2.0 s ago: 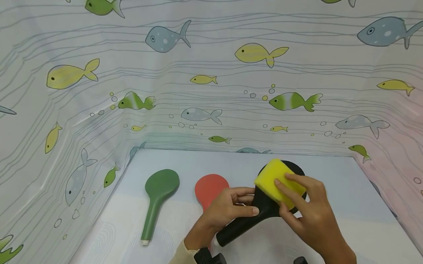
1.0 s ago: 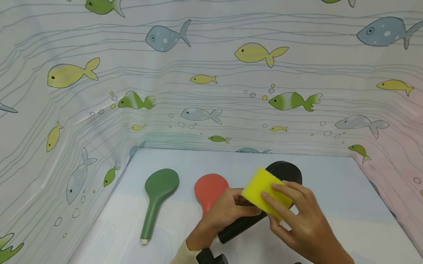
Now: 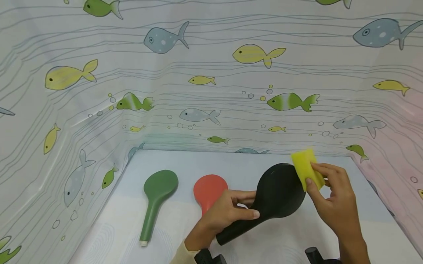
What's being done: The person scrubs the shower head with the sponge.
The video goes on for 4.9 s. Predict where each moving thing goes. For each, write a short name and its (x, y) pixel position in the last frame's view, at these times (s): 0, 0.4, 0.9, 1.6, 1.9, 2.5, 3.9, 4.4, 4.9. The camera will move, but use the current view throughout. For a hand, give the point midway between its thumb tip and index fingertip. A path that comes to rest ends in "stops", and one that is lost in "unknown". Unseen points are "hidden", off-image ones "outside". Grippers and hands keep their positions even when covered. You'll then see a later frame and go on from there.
black shower head: (269, 201) (262, 187) (251, 172) (266, 180) (270, 185) (274, 184) (272, 185) (271, 194) (276, 195)
yellow sponge: (307, 169) (303, 171) (273, 182) (264, 204) (263, 205) (265, 202) (272, 195) (284, 188) (312, 183)
left hand: (259, 205) (249, 190) (239, 179) (251, 190) (258, 201) (262, 204) (263, 199) (263, 202) (267, 207)
right hand: (308, 175) (304, 175) (271, 191) (262, 224) (262, 220) (268, 212) (273, 212) (283, 203) (313, 197)

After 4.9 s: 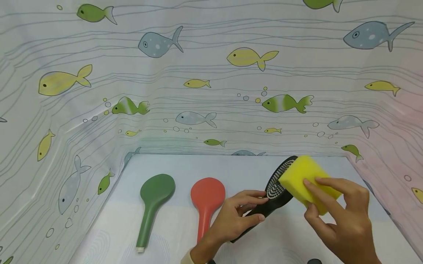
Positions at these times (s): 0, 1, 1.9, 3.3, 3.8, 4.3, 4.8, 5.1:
black shower head: (272, 197) (270, 194) (276, 208) (251, 174) (245, 178) (252, 184) (251, 183) (242, 182)
yellow sponge: (307, 183) (332, 177) (317, 178) (259, 198) (284, 206) (276, 183) (257, 196) (244, 215)
left hand: (263, 208) (254, 209) (252, 209) (237, 187) (234, 184) (243, 190) (242, 191) (242, 186)
right hand: (308, 196) (335, 176) (325, 180) (258, 216) (289, 220) (282, 196) (263, 208) (248, 226)

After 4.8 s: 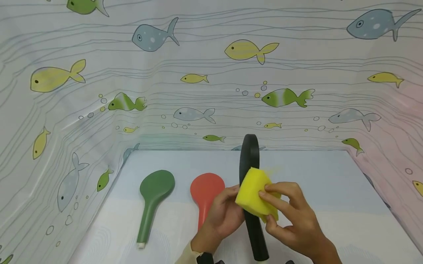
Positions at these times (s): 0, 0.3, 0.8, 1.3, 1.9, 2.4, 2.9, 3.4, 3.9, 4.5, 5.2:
black shower head: (250, 180) (241, 179) (237, 183) (248, 186) (259, 194) (257, 193) (250, 182) (260, 191) (272, 195) (268, 203) (264, 194)
yellow sponge: (256, 194) (242, 213) (249, 262) (299, 177) (297, 166) (291, 174) (261, 209) (297, 182) (289, 168) (275, 185) (279, 236)
left hand: (241, 188) (240, 183) (234, 182) (238, 178) (244, 185) (243, 186) (234, 182) (243, 184) (257, 187) (253, 189) (245, 186)
right hand: (262, 206) (246, 224) outside (302, 183) (297, 178) (289, 186) (264, 223) (300, 197) (288, 181) (279, 198) (285, 243)

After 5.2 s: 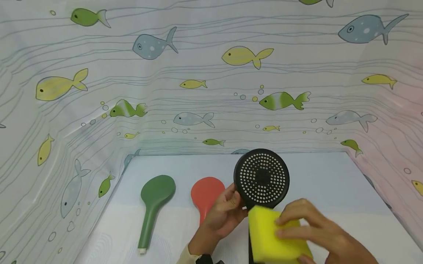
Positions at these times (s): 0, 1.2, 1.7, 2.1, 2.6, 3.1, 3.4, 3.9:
black shower head: (261, 197) (271, 210) (266, 206) (264, 194) (252, 186) (248, 186) (243, 182) (247, 182)
yellow sponge: (274, 236) (281, 178) (268, 193) (266, 219) (276, 213) (270, 183) (262, 192) (264, 212)
left hand: (242, 188) (257, 197) (252, 192) (246, 185) (238, 179) stops
right hand: (280, 243) (277, 190) (269, 204) (263, 237) (275, 222) (269, 190) (262, 199) (260, 222)

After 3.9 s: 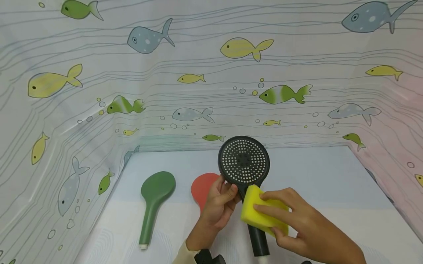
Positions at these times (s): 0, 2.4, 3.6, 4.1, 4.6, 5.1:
black shower head: (247, 179) (239, 176) (254, 187) (242, 180) (237, 176) (238, 179)
yellow sponge: (263, 210) (259, 259) (283, 177) (261, 190) (259, 226) (262, 209)
left hand: (234, 177) (232, 175) (242, 184) (231, 180) (224, 174) (226, 173)
right hand: (259, 221) outside (286, 190) (263, 203) (260, 238) unknown

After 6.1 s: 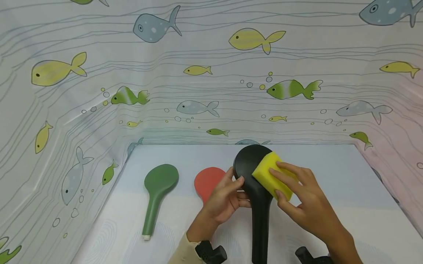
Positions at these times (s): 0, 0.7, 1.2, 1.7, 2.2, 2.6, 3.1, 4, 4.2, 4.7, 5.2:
black shower head: (256, 187) (255, 184) (252, 180) (241, 175) (252, 185) (250, 178) (244, 175) (227, 165) (222, 162) (212, 156) (204, 147)
yellow sponge: (274, 175) (268, 187) (257, 215) (262, 197) (266, 180) (255, 195) (245, 228) (254, 195) (256, 190) (257, 191) (264, 182)
left hand: (243, 173) (241, 171) (236, 167) (226, 164) (243, 174) (238, 172) (228, 163) (207, 162) (203, 160) (192, 159) (186, 157)
right hand: (271, 182) (268, 197) (254, 230) outside (265, 192) (252, 206) (243, 242) (260, 198) (260, 192) (258, 183) (267, 176)

